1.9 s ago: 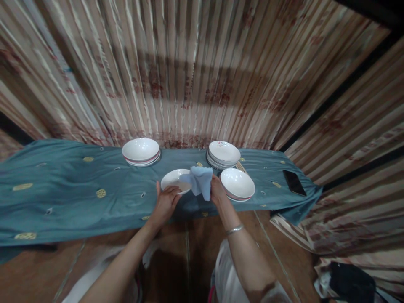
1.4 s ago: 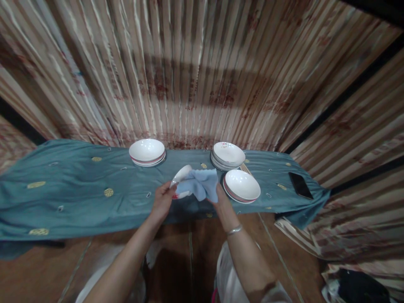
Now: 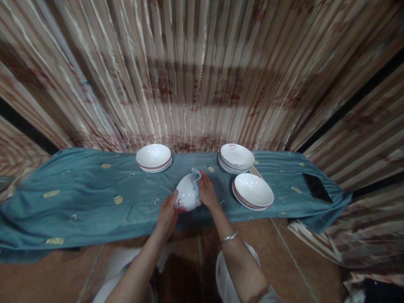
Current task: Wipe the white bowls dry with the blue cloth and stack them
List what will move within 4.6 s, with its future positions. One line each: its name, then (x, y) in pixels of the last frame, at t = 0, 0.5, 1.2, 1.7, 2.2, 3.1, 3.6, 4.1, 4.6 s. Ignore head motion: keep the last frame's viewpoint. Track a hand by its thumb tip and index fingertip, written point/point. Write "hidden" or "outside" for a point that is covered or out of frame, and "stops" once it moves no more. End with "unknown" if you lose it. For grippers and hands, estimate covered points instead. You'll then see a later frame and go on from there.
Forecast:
light blue cloth: (196, 182) (182, 191) (200, 191) (194, 196) (184, 195) (185, 193) (194, 187) (204, 182) (200, 185)
white bowl with red flowers: (187, 193) (188, 189) (186, 192) (181, 196) (177, 191) (192, 182) (193, 193) (195, 191) (187, 195)
left hand: (180, 190)/(184, 191) (184, 194)/(184, 192) (175, 189)/(179, 190) (168, 192)/(173, 186) (166, 190)/(173, 182) (180, 187)/(188, 187) (189, 189)/(193, 199) (189, 188)/(194, 194) (175, 183)/(181, 183)
right hand: (199, 178)/(195, 170) (181, 196)/(176, 182) (202, 185)/(196, 178) (197, 191)/(195, 183) (185, 204)/(189, 187) (187, 200)/(183, 184) (196, 189)/(195, 174) (204, 177)/(198, 172) (201, 179)/(194, 183)

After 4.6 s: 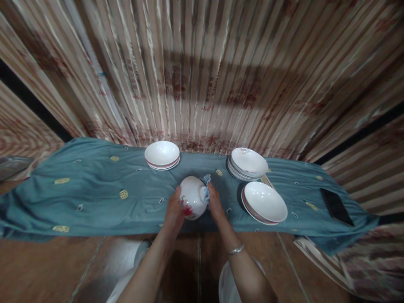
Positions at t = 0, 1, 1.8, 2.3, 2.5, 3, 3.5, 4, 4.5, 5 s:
light blue cloth: (207, 189) (194, 196) (204, 191) (214, 193) (211, 194) (203, 195) (207, 192) (206, 191) (198, 190) (207, 197)
white bowl with red flowers: (193, 198) (185, 190) (198, 193) (203, 194) (199, 194) (190, 194) (194, 197) stops
left hand: (182, 184)/(188, 185) (174, 184)/(183, 181) (193, 187)/(197, 188) (195, 188)/(198, 191) (192, 186)/(196, 187) (177, 186)/(184, 179) (185, 186)/(191, 185) (182, 187)/(187, 184) stops
right hand: (209, 182)/(201, 185) (192, 204)/(202, 186) (207, 193)/(205, 179) (215, 185)/(209, 185) unknown

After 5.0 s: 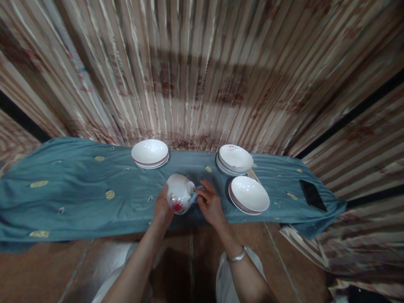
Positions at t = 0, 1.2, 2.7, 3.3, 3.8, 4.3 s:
light blue cloth: (195, 194) (192, 194) (194, 203) (194, 217) (204, 213) (213, 210)
white bowl with red flowers: (180, 194) hidden (182, 192) (184, 190) (191, 192) (196, 197)
right hand: (199, 197)/(192, 192) (195, 196)/(190, 187) (192, 185)/(184, 185) (188, 199)/(186, 201) unknown

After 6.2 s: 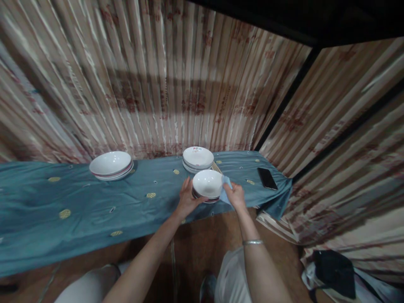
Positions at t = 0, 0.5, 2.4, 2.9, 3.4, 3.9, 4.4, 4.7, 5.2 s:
light blue cloth: (225, 189) (224, 189) (138, 189) (134, 180) (131, 177) (152, 202) (169, 216) (168, 186) (146, 196)
white bowl with red flowers: (110, 164) (110, 164) (110, 164) (109, 166) (104, 164) (128, 180) (145, 195) (149, 199) (148, 197)
right hand: (224, 183)/(222, 186) (224, 185)/(222, 187) (130, 175)/(133, 174) (124, 170)/(131, 170) (124, 165)/(127, 165) (147, 185)/(147, 180) (160, 197)/(162, 196) (162, 184)/(168, 175) (150, 201)/(145, 197)

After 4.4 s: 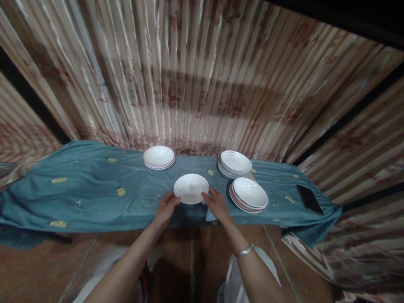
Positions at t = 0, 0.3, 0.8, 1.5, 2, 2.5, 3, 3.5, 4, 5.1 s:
light blue cloth: (210, 214) (212, 184) (189, 190) (183, 181) (197, 187) (188, 198) (179, 180) (195, 182) (192, 196) (194, 192)
right hand: (203, 193)/(202, 192) (208, 181)/(211, 173) (193, 195)/(187, 190) (187, 191)/(181, 181) (202, 192)/(201, 194) (187, 194)/(190, 204) (181, 188)/(178, 183) (198, 188)/(197, 186) (194, 196)/(198, 200) (194, 194)/(199, 197)

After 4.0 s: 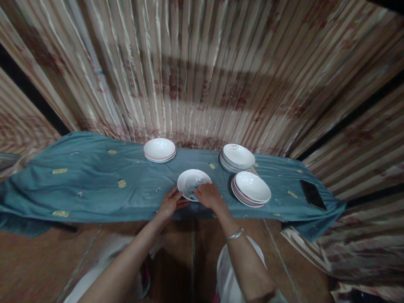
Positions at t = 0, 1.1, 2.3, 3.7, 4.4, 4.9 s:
light blue cloth: (193, 189) (194, 186) (186, 170) (182, 190) (189, 173) (188, 190)
left hand: (184, 192)/(182, 184) (184, 192)/(182, 184) (177, 187)/(184, 186) (177, 184)/(185, 187) (183, 191)/(183, 184) (183, 191)/(182, 184)
right hand: (194, 189)/(199, 194) (195, 188)/(199, 190) (183, 181)/(183, 175) (186, 195)/(179, 189) (185, 184)/(187, 179) (188, 197)/(189, 199)

